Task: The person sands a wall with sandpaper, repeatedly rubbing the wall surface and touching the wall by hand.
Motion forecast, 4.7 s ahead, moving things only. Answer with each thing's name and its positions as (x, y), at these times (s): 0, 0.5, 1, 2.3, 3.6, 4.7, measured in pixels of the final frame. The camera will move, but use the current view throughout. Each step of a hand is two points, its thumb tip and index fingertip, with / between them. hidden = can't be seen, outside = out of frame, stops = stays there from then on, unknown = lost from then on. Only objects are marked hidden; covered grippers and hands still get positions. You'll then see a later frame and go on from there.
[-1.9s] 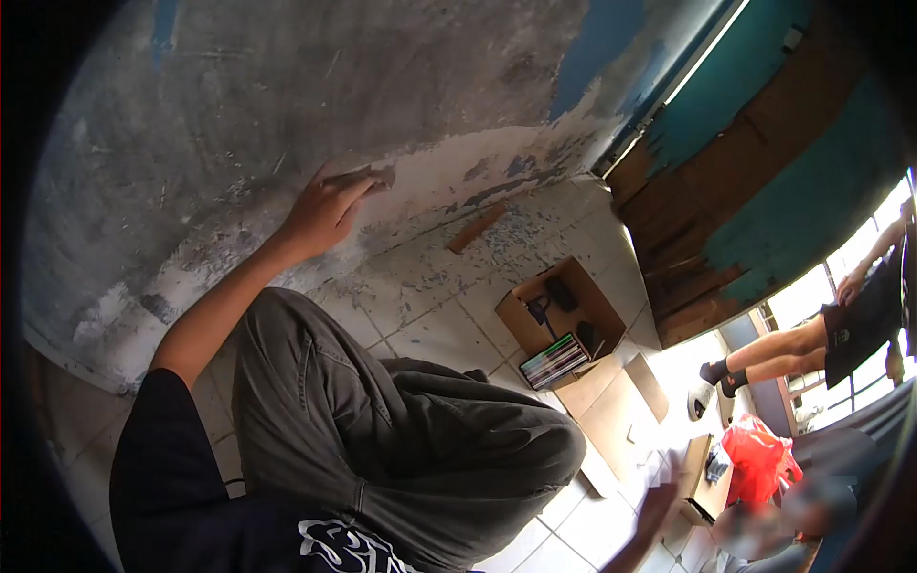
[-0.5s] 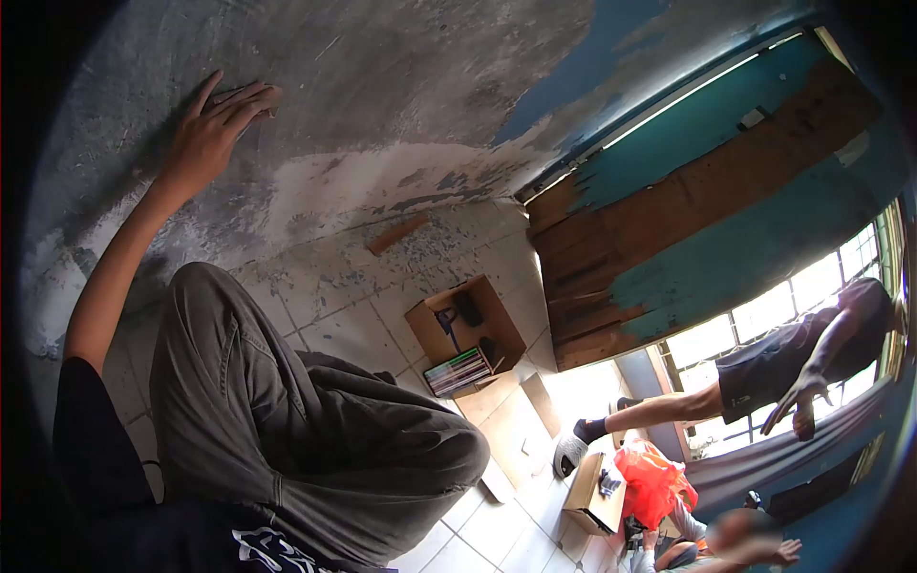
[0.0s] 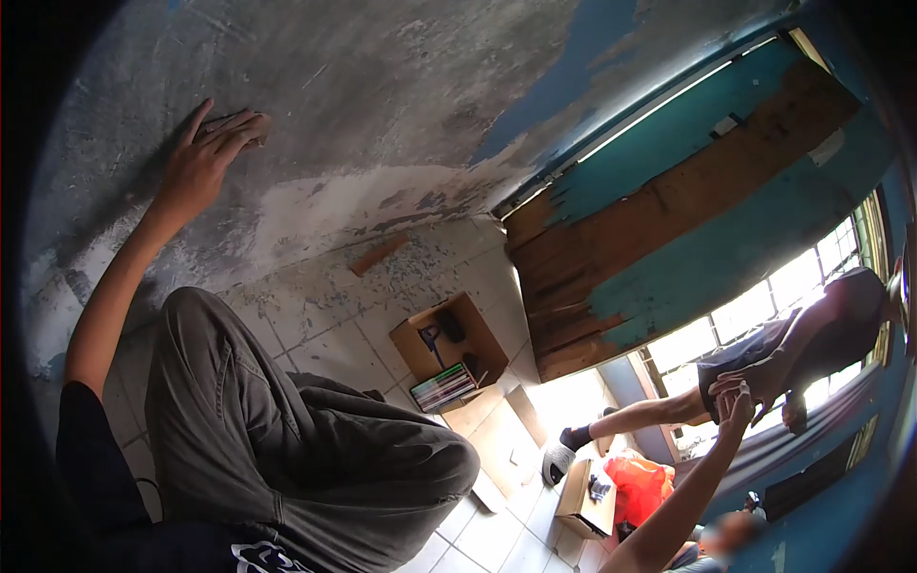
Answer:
folded piece of sandpaper: (254, 132) (256, 135) (269, 135) (310, 169) (303, 157) (283, 192)
left hand: (229, 143)/(254, 122) (229, 141)/(258, 121) (239, 139)/(274, 123) (290, 178)/(317, 166) (272, 171)/(316, 176) (285, 206)/(302, 186)
right hand: (746, 378)/(746, 378) (729, 427)/(731, 439) (669, 396)/(670, 411) (359, 427)/(357, 420) (361, 441)/(362, 433) (361, 422)/(362, 421)

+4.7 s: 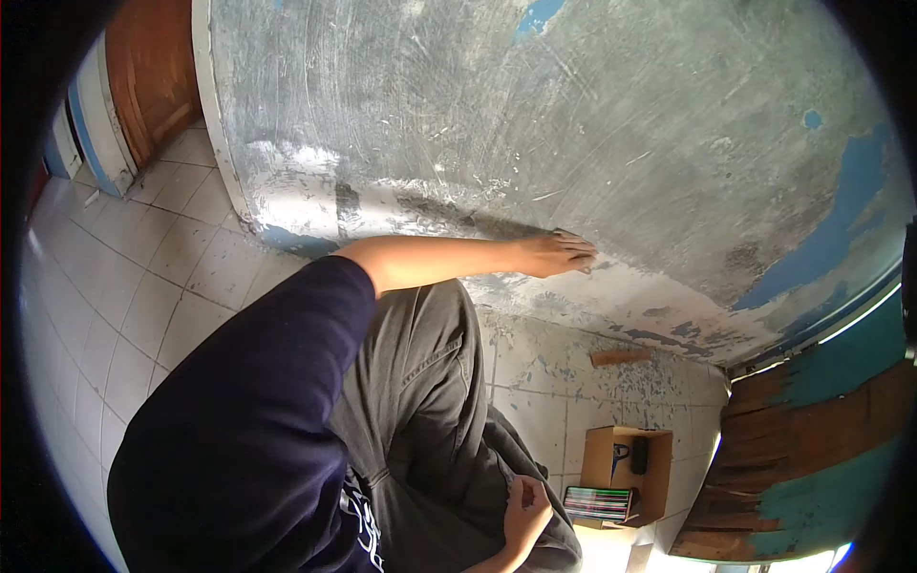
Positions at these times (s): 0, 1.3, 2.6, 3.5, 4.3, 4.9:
folded piece of sandpaper: (576, 251) (600, 253) (596, 252) (632, 273) (613, 259) (609, 253)
left hand: (573, 264)/(595, 254) (579, 253)/(613, 251) (576, 245)/(608, 248) (617, 265)/(643, 270) (599, 254)/(624, 263) (577, 254)/(610, 246)
right hand: (518, 479)/(519, 478) (528, 477)/(531, 476) (530, 478)/(534, 477) (528, 483)/(533, 480) outside unknown

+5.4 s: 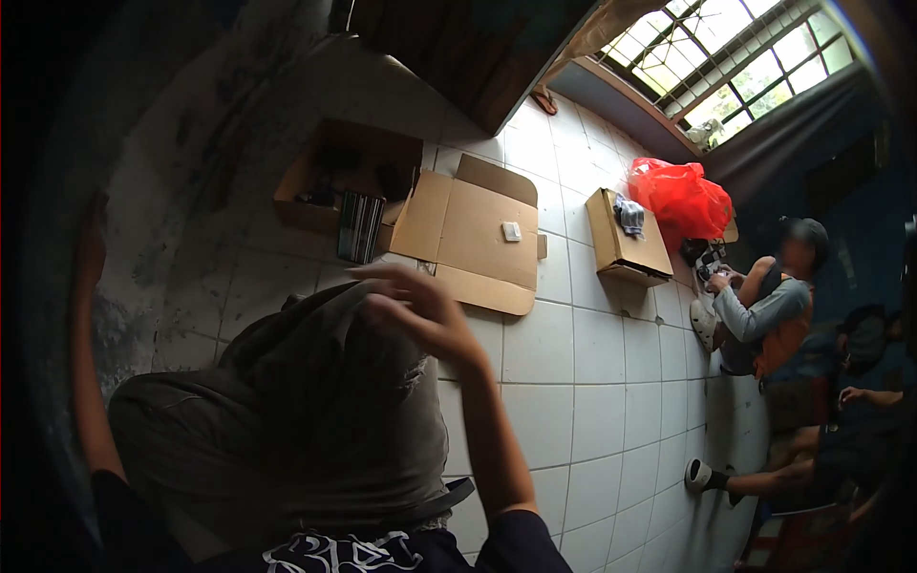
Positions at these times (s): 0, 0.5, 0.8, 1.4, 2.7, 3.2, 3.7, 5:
folded piece of sandpaper: (99, 208) (76, 265) (111, 181) (76, 258) (82, 208) (75, 239) (70, 271) (70, 269)
left hand: (91, 225)/(99, 193) (74, 294)/(76, 246) (100, 208)/(111, 171) (75, 290)/(76, 244) (83, 229)/(80, 190) unknown
right hand: (370, 297)/(357, 267) (272, 308)/(265, 283) (271, 310)/(268, 286) (302, 287)/(296, 271) unknown

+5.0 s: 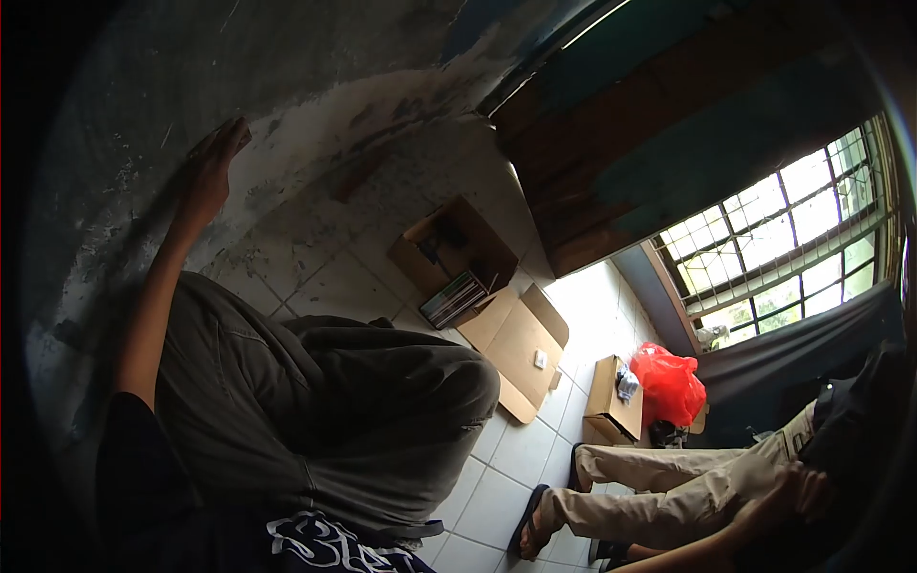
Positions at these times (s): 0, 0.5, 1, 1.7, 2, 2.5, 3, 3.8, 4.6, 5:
folded piece of sandpaper: (231, 136) (251, 118) (247, 123) (240, 131) (238, 134) (299, 146) (313, 233) (330, 290) stops
left hand: (218, 156)/(242, 117) (234, 134)/(264, 100) (237, 131)/(256, 107) (291, 144)/(308, 111) (225, 156)/(248, 117) (277, 158)/(308, 143) (296, 249)/(319, 223) (325, 302)/(345, 272) (334, 308)/(349, 274) (326, 301)/(342, 264)
right hand: (793, 473)/(806, 465) (343, 343)/(346, 343) (324, 338)/(329, 322) (317, 330)/(315, 325) (325, 333)/(331, 316) (342, 330)/(341, 311) (340, 328)/(338, 311) (343, 306)/(356, 281) (359, 300)/(367, 303) (356, 298)/(362, 296)

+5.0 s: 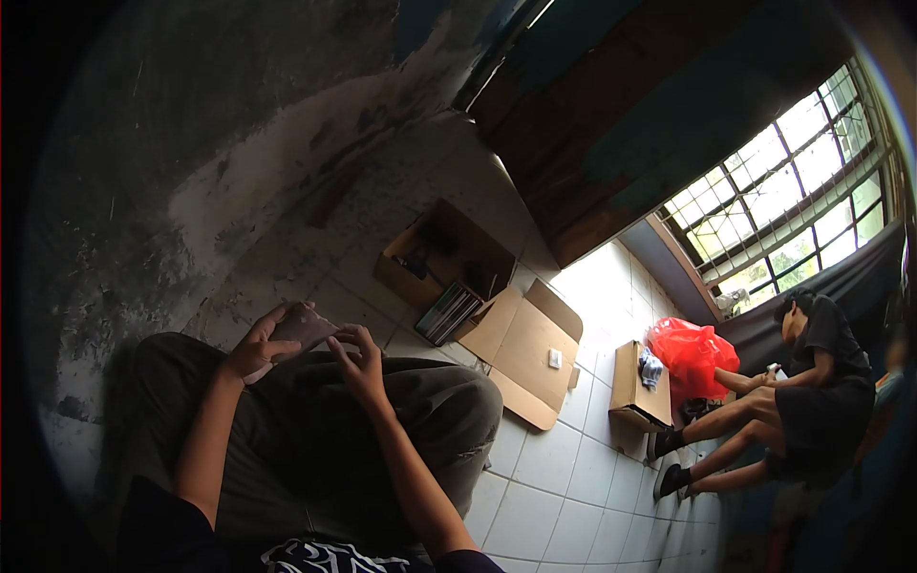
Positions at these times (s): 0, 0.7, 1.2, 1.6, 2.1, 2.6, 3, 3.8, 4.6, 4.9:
folded piece of sandpaper: (301, 329) (304, 330) (305, 330) (285, 317) (261, 342) (256, 336) (176, 275) (237, 317) (281, 353) (275, 350)
left hand: (296, 346)/(309, 302) (303, 347)/(313, 306) (293, 348)/(307, 306) (278, 332)/(287, 293) (254, 361)/(267, 317) (245, 353)/(249, 310) (169, 312)/(177, 277) (228, 349)/(241, 323) (254, 376)/(278, 354) unknown
right hand: (331, 335)/(338, 331) (331, 336)/(341, 335) (338, 339)/(346, 320) (338, 342)/(346, 324) (295, 356)/(293, 328) (277, 338)/(290, 331) (353, 343)/(359, 312) (369, 383)/(365, 359) (496, 538)/(487, 510) (556, 513)/(547, 495)

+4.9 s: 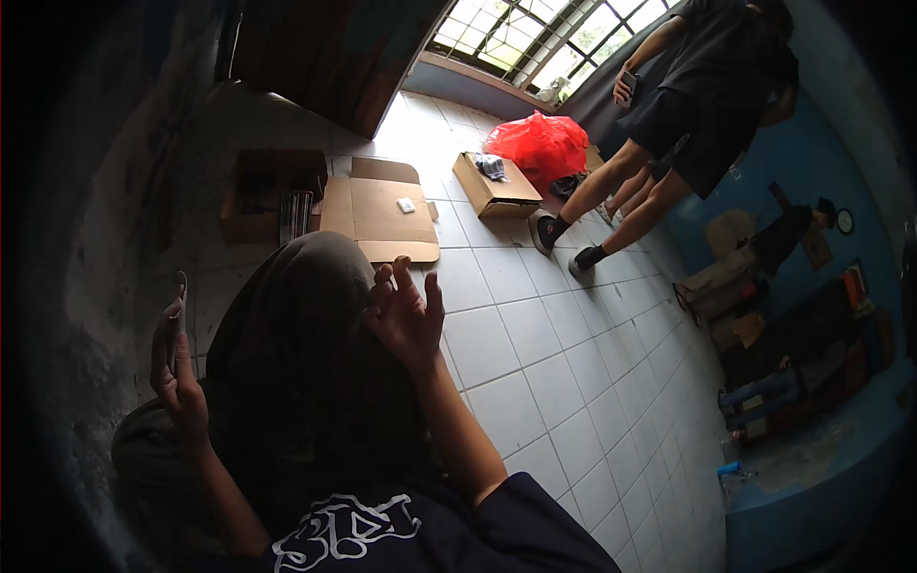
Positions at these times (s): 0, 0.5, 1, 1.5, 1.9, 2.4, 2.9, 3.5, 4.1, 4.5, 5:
folded piece of sandpaper: (174, 296) (169, 303) (169, 304) (172, 302) (219, 275) (354, 229) (85, 387) (74, 274) (87, 240) (84, 245) (81, 252)
right hand: (435, 270)/(409, 254) (428, 265)/(405, 250) (427, 265)/(407, 249) (424, 264)/(406, 248) (422, 265)/(403, 248) (425, 278)/(400, 254) (314, 201)/(283, 197) (201, 246)/(190, 255) (190, 264)/(188, 271) (189, 277)/(188, 284) (189, 284)/(188, 289)

